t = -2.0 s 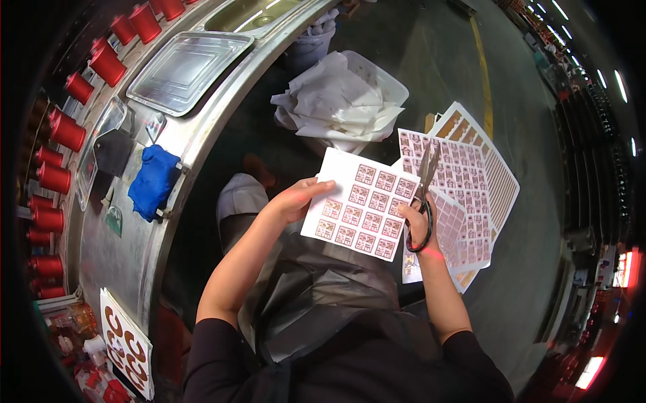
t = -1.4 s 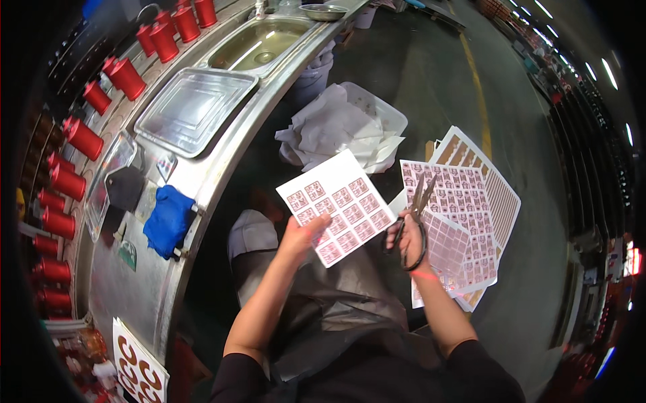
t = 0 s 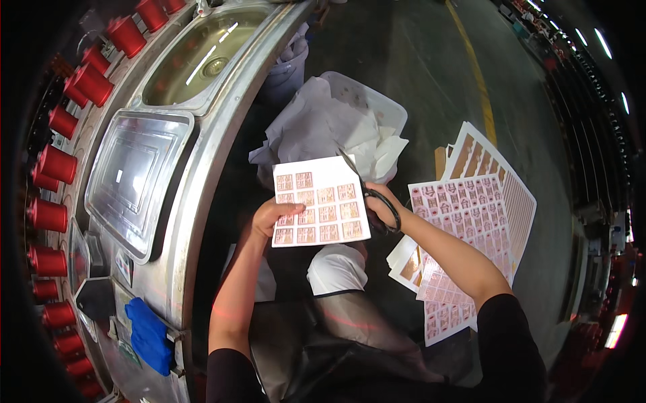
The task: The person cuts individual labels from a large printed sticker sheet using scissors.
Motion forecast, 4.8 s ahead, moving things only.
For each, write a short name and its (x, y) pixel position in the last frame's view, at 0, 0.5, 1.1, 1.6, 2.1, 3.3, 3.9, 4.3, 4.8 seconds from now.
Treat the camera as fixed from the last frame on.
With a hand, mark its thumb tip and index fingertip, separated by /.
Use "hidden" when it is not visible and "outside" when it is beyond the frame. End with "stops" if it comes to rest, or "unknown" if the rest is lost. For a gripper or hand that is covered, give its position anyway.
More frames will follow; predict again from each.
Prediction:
black-handled scissors: (363, 188) (357, 167) (353, 163) (387, 241) (504, 264) (463, 283) (457, 278) (473, 263) (442, 270)
small label sheet stack with blank corner: (320, 201) (318, 190) (316, 187) (337, 222) (467, 247) (487, 253) stops
small sixteen-label sheet stack: (444, 279) (444, 279) (444, 279) (444, 279) (435, 280) (419, 266) (409, 257) (384, 263) (376, 266)
left hand: (301, 209)/(310, 196) (299, 197)/(311, 189) (299, 188)/(309, 185) (324, 229)/(323, 215) (433, 289)/(422, 283) (403, 290)/(403, 272) (399, 297)/(392, 272) (377, 292)/(373, 272) (373, 290)/(371, 267)
right hand: (362, 199)/(355, 200) (350, 179)/(345, 181) (345, 169)/(337, 173) (396, 218)/(370, 217) (487, 265)/(490, 250) (453, 282)/(450, 273) (439, 279)/(442, 262) (455, 268)/(458, 253) (427, 283)/(428, 267)

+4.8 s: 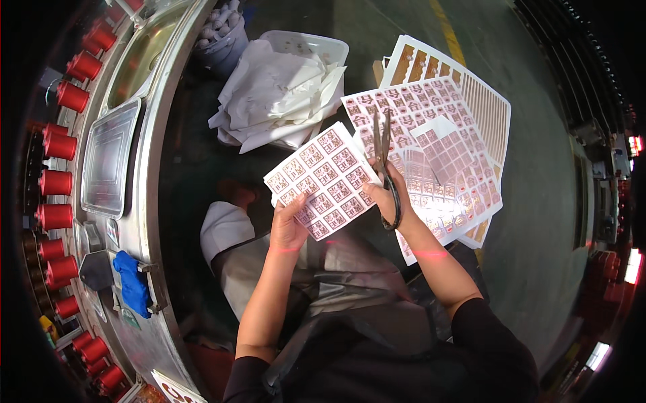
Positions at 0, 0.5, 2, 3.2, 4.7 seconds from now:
black-handled scissors: (383, 166) (377, 167) (393, 182) (379, 180) (334, 190)
small sixteen-label sheet stack: (323, 181) (327, 197) (327, 231) (292, 194) (278, 176)
left hand: (308, 196)/(306, 176) (318, 204)/(314, 190) (317, 239)/(312, 235) (281, 206)/(280, 199) (266, 184)/(266, 174)
right hand: (368, 183)/(367, 166) (365, 183)/(367, 157) (369, 194)/(373, 175) (369, 196)/(368, 180) (326, 199)/(321, 197)

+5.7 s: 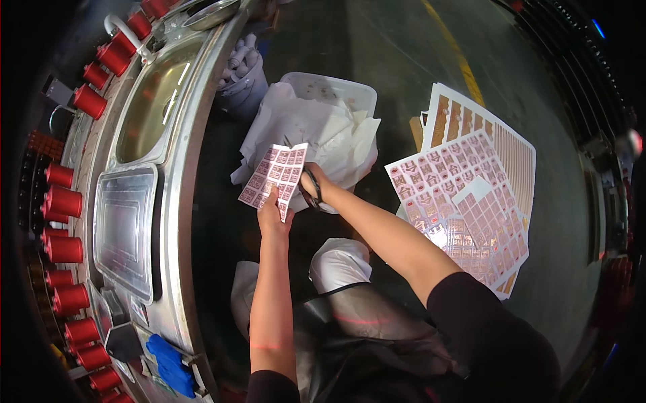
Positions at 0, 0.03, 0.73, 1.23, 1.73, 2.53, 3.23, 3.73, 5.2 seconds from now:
black-handled scissors: (305, 173) (304, 173) (372, 205) (508, 230) (495, 250) (497, 254) (473, 261) (467, 267) (440, 269)
small sixteen-label sheet stack: (275, 179) (273, 179) (305, 209) (465, 207) (487, 206) stops
small sixteen-label sheet stack: (456, 240) (456, 240) (456, 240) (456, 240) (461, 248) (458, 248) (426, 266) (398, 269) (362, 282)
left hand: (275, 188)/(278, 189) (273, 186)/(276, 189) (299, 218)/(299, 208) (451, 243)/(441, 237) (441, 257)/(434, 252) (445, 261)/(439, 251) (404, 291)/(402, 263) (386, 287)/(380, 267) (340, 285)/(335, 266)
right hand: (291, 168)/(292, 181) (288, 168)/(290, 179) (370, 203)/(361, 206) (497, 228)/(496, 224) (489, 253)/(494, 251) (491, 258)/(495, 253) (459, 268)/(459, 251) (450, 278)/(452, 259) (423, 283)/(419, 267)

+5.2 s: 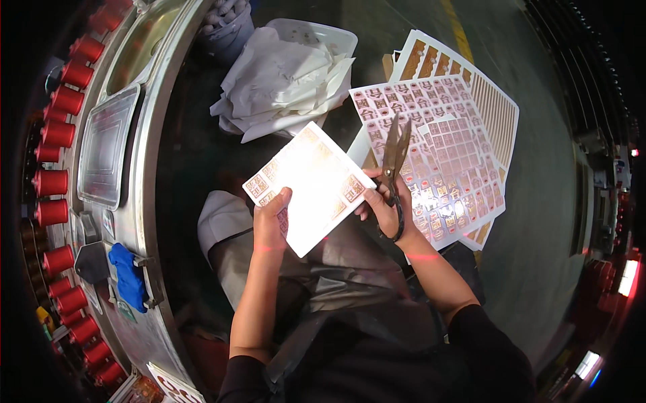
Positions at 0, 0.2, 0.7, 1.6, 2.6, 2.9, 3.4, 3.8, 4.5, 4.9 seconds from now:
black-handled scissors: (390, 176) (379, 159) (322, 146) (276, 101) (387, 166) (432, 175) (475, 188) (478, 189) (467, 189) (470, 191)
small sixteen-label sheet stack: (309, 188) (294, 178) (257, 145) (233, 109) (342, 150) (393, 151) (438, 164) (443, 167) (438, 153) (441, 152)
left hand: (288, 192)/(287, 176) (274, 183)/(270, 169) (244, 155)/(242, 148) (223, 119)/(226, 116) (319, 155)/(319, 145) (355, 149)/(357, 141) (409, 155)/(407, 149) (415, 160)/(414, 155) (415, 135)/(412, 127) (351, 104)/(347, 109)
right hand: (370, 188)/(367, 174) (361, 170)/(360, 160) (320, 166)/(320, 161) (276, 98)/(272, 110) (367, 168)/(375, 155) (419, 175)/(423, 165) (462, 184)/(465, 182) (468, 186)/(471, 183) (457, 190)/(462, 185) (458, 191)/(466, 185)

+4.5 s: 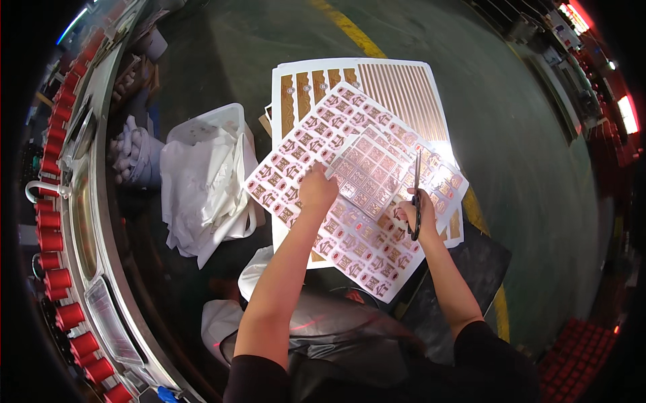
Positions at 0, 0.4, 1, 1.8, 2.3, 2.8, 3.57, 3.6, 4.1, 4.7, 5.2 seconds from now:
black-handled scissors: (416, 193) (419, 194) (393, 201) (365, 180) (375, 172) (346, 153) (483, 183) (486, 185) (448, 200) (439, 186) (432, 198)
small sixteen-label sheet stack: (365, 177) (367, 174) (367, 174) (387, 172) (395, 167) (374, 252) stops
large pink and gold sticker sheet: (355, 188) (354, 188) (351, 194) (342, 208) (240, 254) (179, 281) (235, 258) (250, 252) (296, 209) (267, 216) (236, 269)
left hand: (331, 178)/(324, 171) (260, 185)/(260, 189) (317, 214)/(311, 200) (304, 208)/(304, 193) (171, 242)/(172, 219) (126, 323)/(113, 295) (183, 309)/(176, 295) (190, 302)/(185, 289) (231, 270)/(221, 250) (218, 267)/(216, 258) (199, 292)/(201, 282)
right hand: (404, 202)/(409, 191) (406, 203)/(411, 191) (385, 208)/(388, 194) (364, 190)/(372, 175) (376, 182)/(380, 172) (328, 163)/(330, 146) (452, 186)/(471, 165) (459, 188)/(477, 168) (432, 194)/(444, 179) (415, 185)/(434, 172) (407, 204)/(416, 190)

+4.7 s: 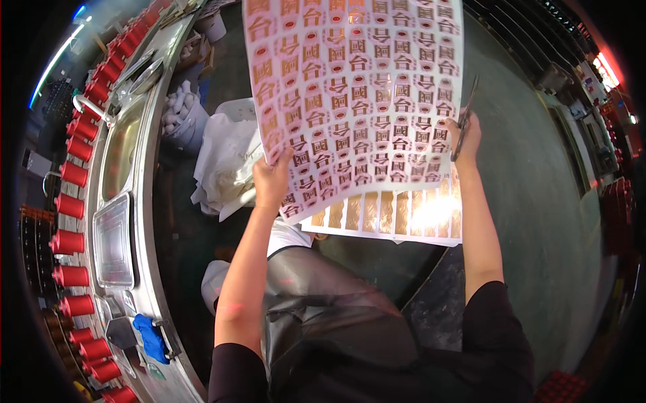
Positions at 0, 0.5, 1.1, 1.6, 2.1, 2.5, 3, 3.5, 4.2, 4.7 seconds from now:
black-handled scissors: (464, 119) (461, 117) (427, 252) (395, 265) (380, 271) (368, 265) (369, 263) (383, 272) (462, 76) (493, 113)
large pink and gold sticker sheet: (358, 101) (319, 137) (307, 138) (298, 145) (294, 153) (293, 158) (288, 161) (290, 156) (295, 96) (354, 70)
left hand: (289, 152)/(287, 150) (257, 174)/(259, 172) (240, 186)/(240, 180) (233, 194)/(231, 186) (226, 196)/(224, 187) (226, 195)/(225, 187) (228, 195)/(225, 186) (227, 197)/(226, 188) (230, 188)/(229, 183) (275, 156)/(275, 147)
right hand: (449, 117)/(460, 110) (446, 122)/(450, 114) (416, 267)/(419, 260) (390, 281)/(390, 271) (372, 289)/(372, 278) (361, 285)/(359, 274) (363, 281)/(360, 273) (381, 287)/(378, 279) (453, 82)/(455, 73) (479, 106)/(484, 97)

